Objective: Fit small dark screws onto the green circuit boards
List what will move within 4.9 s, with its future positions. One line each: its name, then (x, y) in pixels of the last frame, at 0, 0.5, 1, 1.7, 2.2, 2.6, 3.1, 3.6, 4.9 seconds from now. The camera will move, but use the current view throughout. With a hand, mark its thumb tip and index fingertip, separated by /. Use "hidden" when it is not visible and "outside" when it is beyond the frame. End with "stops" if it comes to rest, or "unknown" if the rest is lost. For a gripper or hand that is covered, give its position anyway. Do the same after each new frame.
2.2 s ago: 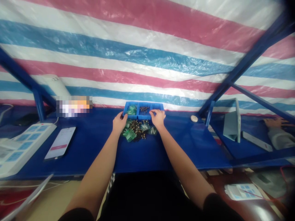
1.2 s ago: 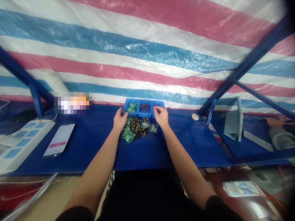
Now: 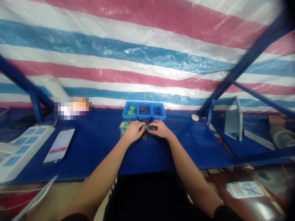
small clear plastic parts bag: (147, 128) (147, 128) (147, 127) (147, 124) stops
left hand: (145, 127)/(147, 126) (145, 129)/(148, 127) (144, 129)/(148, 127) (144, 124)/(144, 125) (143, 124)/(143, 124) (143, 123)/(142, 126) (141, 122)/(143, 121) (143, 124)/(142, 123) (142, 123)/(142, 123)
right hand: (149, 133)/(149, 126) (151, 131)/(149, 128) (150, 129)/(148, 129) (150, 122)/(150, 120) (148, 124)/(149, 125) (149, 124)/(149, 125) (151, 121)/(149, 119) (150, 124)/(151, 123) (150, 123)/(149, 123)

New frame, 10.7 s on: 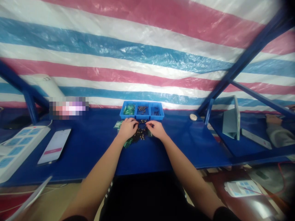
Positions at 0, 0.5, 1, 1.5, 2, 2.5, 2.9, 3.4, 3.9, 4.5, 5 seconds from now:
left hand: (138, 124)/(139, 124) (137, 123)/(139, 123) (137, 122)/(140, 122) (138, 122)/(140, 121) (136, 121)/(137, 120) (135, 120)/(136, 120) (135, 120)/(136, 120) (135, 119)/(138, 119) (133, 119)/(137, 118) (142, 126)/(143, 125) (142, 126)/(143, 126)
right hand: (148, 125)/(146, 124) (148, 125)/(146, 124) (148, 125)/(146, 124) (148, 125)/(146, 124) (148, 125)/(146, 124) (149, 125)/(146, 124) (148, 125)/(146, 124) (143, 129)/(140, 125) (142, 130)/(140, 128) (145, 126)/(144, 124) (145, 126)/(143, 123)

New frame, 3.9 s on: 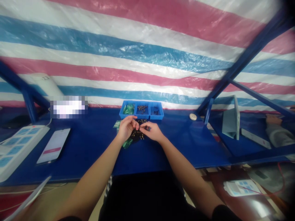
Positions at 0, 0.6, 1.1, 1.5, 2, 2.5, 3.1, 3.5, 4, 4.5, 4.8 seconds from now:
left hand: (132, 119)/(137, 118) (141, 125)/(142, 125) stops
right hand: (141, 129)/(140, 128) (144, 126)/(143, 124) stops

